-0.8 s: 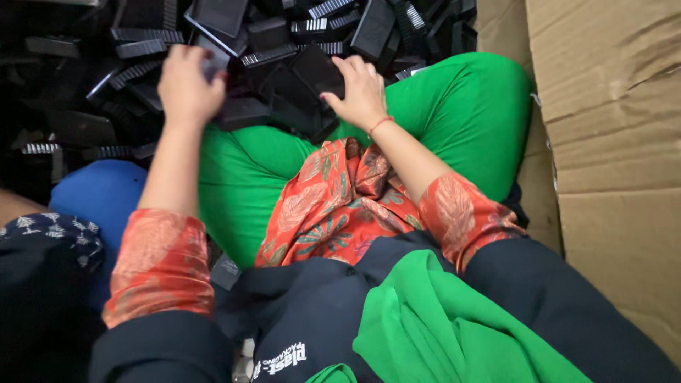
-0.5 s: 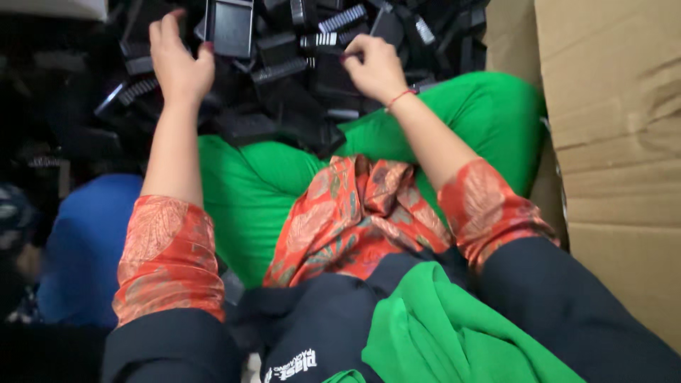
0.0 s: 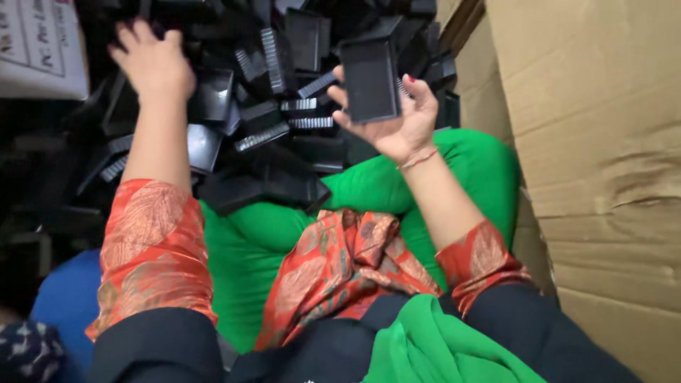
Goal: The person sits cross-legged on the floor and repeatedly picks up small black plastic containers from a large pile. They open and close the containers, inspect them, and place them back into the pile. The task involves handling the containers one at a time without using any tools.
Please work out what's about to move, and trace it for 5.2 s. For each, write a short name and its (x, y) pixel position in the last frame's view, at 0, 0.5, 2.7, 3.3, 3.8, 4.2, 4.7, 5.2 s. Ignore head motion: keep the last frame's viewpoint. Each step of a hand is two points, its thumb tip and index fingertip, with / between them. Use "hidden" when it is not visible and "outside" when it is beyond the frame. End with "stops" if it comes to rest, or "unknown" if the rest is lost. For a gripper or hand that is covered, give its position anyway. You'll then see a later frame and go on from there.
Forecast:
black ribbed plastic container half: (370, 80) (345, 92) hidden hidden hidden hidden hidden hidden
black ribbed plastic tray: hidden hidden hidden (197, 49) (362, 120) (356, 125) stops
black embossed plastic lid: hidden hidden hidden hidden hidden hidden (156, 63) (315, 147)
left hand: (185, 55)/(172, 26) (232, 107)/(214, 102) unknown
right hand: (409, 79)/(358, 64) (356, 101)/(349, 69) (354, 122)/(350, 99) (352, 124)/(341, 97) (382, 112)/(342, 114) (368, 121)/(343, 113) (360, 117)/(341, 110) (355, 118)/(346, 107)

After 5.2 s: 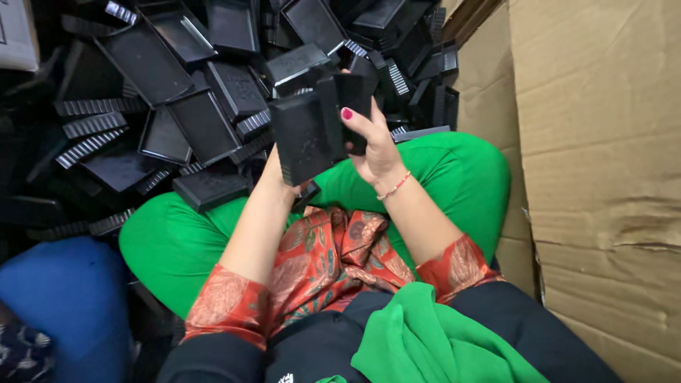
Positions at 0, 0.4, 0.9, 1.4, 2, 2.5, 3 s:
black ribbed plastic tray: (349, 112) (355, 84) (357, 97) (331, 111) (304, 132) hidden hidden
black embossed plastic lid: (303, 136) (289, 103) (277, 99) (299, 119) (288, 127) hidden hidden
left hand: (307, 109)/(319, 107) (277, 87)/(266, 62) (292, 103)/(279, 83) (319, 144)/(295, 87) (310, 149)/(281, 107) (203, 151)/(126, 135) unknown
right hand: (349, 110)/(339, 95) (358, 107)/(342, 83) (332, 121)/(355, 65) (330, 134)/(329, 85) (315, 159)/(305, 112) (329, 150)/(322, 108) (329, 151)/(333, 125)

